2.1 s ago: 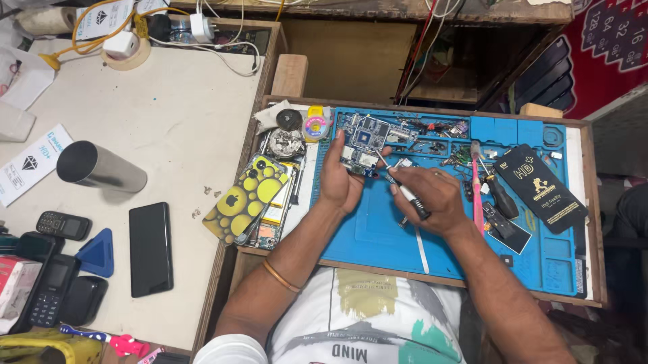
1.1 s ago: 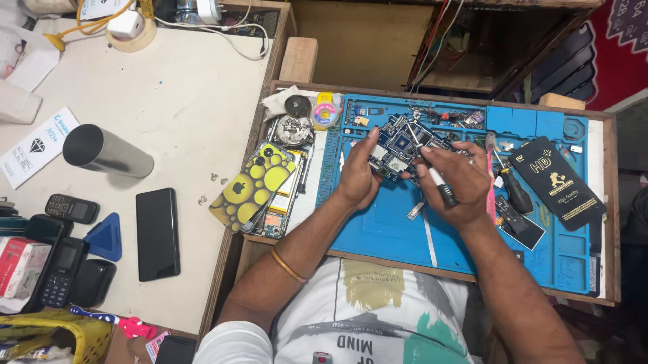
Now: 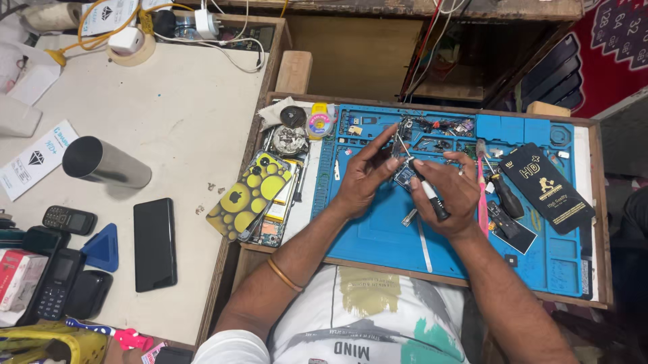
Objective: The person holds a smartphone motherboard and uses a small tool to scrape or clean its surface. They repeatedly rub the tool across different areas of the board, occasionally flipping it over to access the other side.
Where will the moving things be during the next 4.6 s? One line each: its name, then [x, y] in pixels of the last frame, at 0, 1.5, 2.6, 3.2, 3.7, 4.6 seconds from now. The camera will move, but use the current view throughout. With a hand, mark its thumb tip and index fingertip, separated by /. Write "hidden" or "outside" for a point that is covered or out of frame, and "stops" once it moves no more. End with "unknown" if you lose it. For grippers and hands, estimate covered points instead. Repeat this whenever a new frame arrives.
blue motherboard with two silver card slots: [392, 151] [400, 149] [371, 143] [370, 138] [377, 145] [394, 161]
white and black precision screwdriver: [425, 186] [429, 185] [439, 184] [442, 186] [433, 187] [459, 163]
left hand: [396, 163]/[395, 127] [397, 163]/[395, 127] [344, 133]/[376, 126] [345, 131]/[378, 125] [347, 131]/[383, 128] [375, 139]/[385, 137]
right hand: [414, 178]/[418, 165] [417, 177]/[420, 163] [427, 176]/[428, 164] [427, 177]/[428, 168] [422, 175]/[420, 165] [449, 149]/[437, 160]

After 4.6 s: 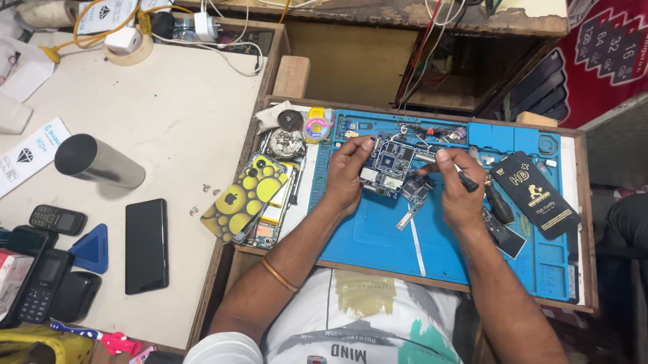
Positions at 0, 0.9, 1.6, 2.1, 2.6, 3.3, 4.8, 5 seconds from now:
blue motherboard with two silver card slots: [388, 165] [392, 160] [401, 161] [401, 160] [410, 153] [408, 151] [411, 146] [412, 146]
white and black precision screwdriver: [451, 167] [431, 173] [439, 171] [440, 172] [449, 170] stops
left hand: [370, 143]/[379, 140] [371, 147]/[374, 139] [377, 149]/[376, 150] [378, 146]/[380, 145] [385, 154]/[389, 156] [378, 152]/[382, 150] [379, 150]/[388, 148] [379, 149]/[390, 147]
right hand: [441, 154]/[429, 164] [413, 169]/[408, 172] [421, 162]/[417, 165] [423, 165]/[416, 167] [432, 158]/[427, 163] stops

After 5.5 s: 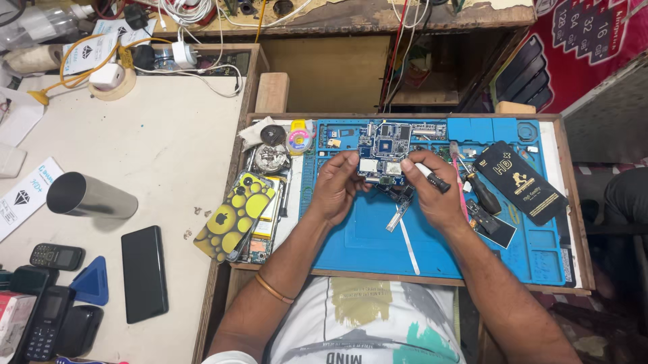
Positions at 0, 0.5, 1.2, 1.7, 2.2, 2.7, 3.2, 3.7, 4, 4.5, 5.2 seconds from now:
blue motherboard with two silver card slots: [386, 151] [379, 145] [384, 145] [387, 144] [386, 144] [382, 145] [378, 149] [376, 152] [372, 156] [372, 156] [369, 150]
white and black precision screwdriver: [423, 169] [420, 170] [424, 170] [427, 170] [425, 171] [418, 175] [414, 177] [412, 179] [405, 185] [401, 187] [406, 186]
left hand: [354, 157]/[365, 161] [347, 156]/[358, 158] [353, 162]/[360, 159] [358, 164]/[368, 160] [355, 163]/[361, 165] [351, 159]/[361, 163] [344, 152]/[356, 151] [345, 151]/[354, 160] stops
right hand: [405, 165]/[401, 167] [402, 165]/[395, 168] [405, 163]/[397, 167] [408, 161]/[398, 165] [405, 164]/[395, 167] [399, 170]/[393, 172] [394, 174]/[390, 176] [390, 177]/[390, 179] [382, 188]/[387, 185] [379, 191]/[387, 183] [384, 185]/[387, 186]

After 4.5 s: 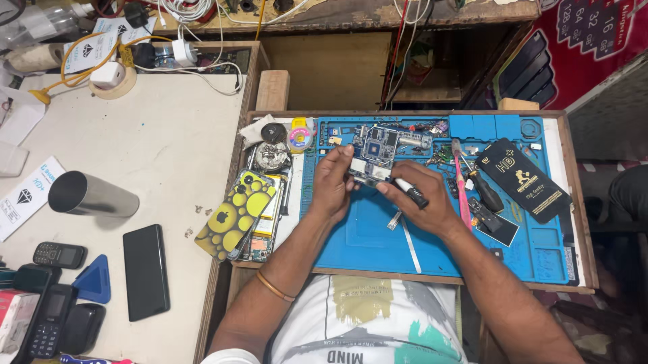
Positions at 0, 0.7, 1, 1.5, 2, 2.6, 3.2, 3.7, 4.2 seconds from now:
blue motherboard with two silver card slots: [374, 154] [370, 148] [373, 140] [370, 144] [367, 153] [364, 196] [380, 201] stops
white and black precision screwdriver: [402, 185] [408, 184] [415, 174] [410, 179] [405, 187] [407, 199] [427, 184] [417, 212] [417, 212]
black smartphone: [146, 272] [146, 272] [146, 272] [146, 272] [146, 272] [146, 272] [138, 268] [142, 234] [313, 212]
left hand: [346, 147]/[356, 156] [347, 147]/[356, 154] [345, 149]/[353, 153] [337, 149]/[358, 151] [337, 155]/[357, 157] [231, 176]/[215, 153] [144, 274]/[86, 256] [153, 250]/[90, 219] [317, 217]/[267, 188]
right hand: [380, 189]/[388, 181] [386, 183]/[388, 184] [396, 170]/[393, 172] [394, 177]/[387, 180] [385, 184]/[383, 185] [392, 201]/[393, 205] [429, 198]/[432, 181] [416, 206]/[423, 187] [315, 259]/[313, 217]

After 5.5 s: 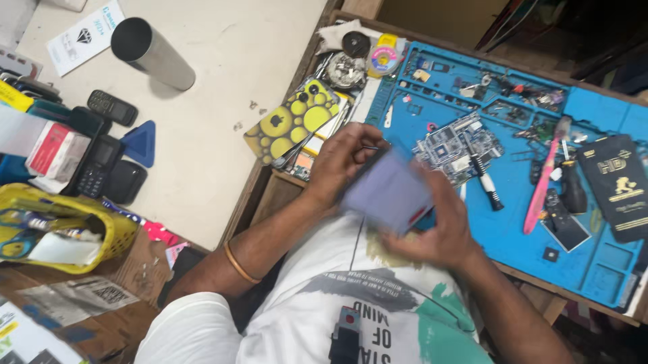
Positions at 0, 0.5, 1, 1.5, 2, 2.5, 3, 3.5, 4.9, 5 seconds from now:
blue motherboard with two silver card slots: [450, 151] [450, 151] [450, 151] [450, 151] [450, 151] [450, 151] [446, 141] [425, 123] [432, 115] [433, 120]
white and black precision screwdriver: [485, 180] [485, 180] [485, 180] [485, 180] [485, 180] [485, 180] [485, 180] [484, 159] [501, 148] [494, 162]
left hand: [356, 127]/[377, 135] [444, 159]/[442, 130] [446, 168]/[446, 141] [448, 165]/[444, 138] [442, 163]/[438, 133] [441, 162]/[433, 120] [424, 167]/[428, 102] [404, 118]/[401, 73] [406, 103]/[414, 83] [408, 103]/[420, 86]
right hand: [382, 232]/[409, 167] outside [373, 347]/[364, 336] [353, 342]/[350, 330] outside/[340, 361] outside outside/[366, 337] [450, 160]/[466, 146] [479, 145]/[473, 136] [484, 158]/[475, 143]

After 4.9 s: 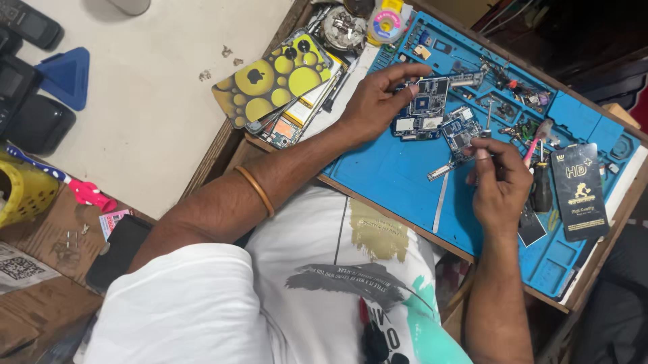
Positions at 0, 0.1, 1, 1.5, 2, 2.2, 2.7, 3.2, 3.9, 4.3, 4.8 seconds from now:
blue motherboard with two silver card slots: [422, 107] [422, 112] [424, 126] [423, 128] [423, 125] [421, 124] [422, 119] [427, 100] [429, 111] [433, 120] [423, 102]
white and black precision screwdriver: [485, 152] [478, 165] [487, 157] [530, 163] [469, 163] [462, 163] [478, 167] [470, 157] [466, 155] [503, 129] [476, 149]
left hand: [417, 91]/[430, 71] [420, 91]/[435, 75] [426, 115]/[441, 94] [422, 118]/[439, 98] [424, 109]/[440, 84] [425, 117]/[440, 86] [424, 109]/[439, 84] [425, 91]/[432, 63] [429, 102]/[425, 83] [427, 120]/[430, 101] [409, 84]/[420, 75]
right hand: [482, 148]/[477, 138] [488, 161]/[481, 145] [475, 150]/[481, 140] [513, 146]/[517, 144] [455, 154]/[460, 139] [450, 153]/[453, 139] [464, 157]/[464, 147] [452, 150]/[456, 141] [443, 150]/[455, 144] [487, 123]/[487, 115] [456, 139]/[464, 123]

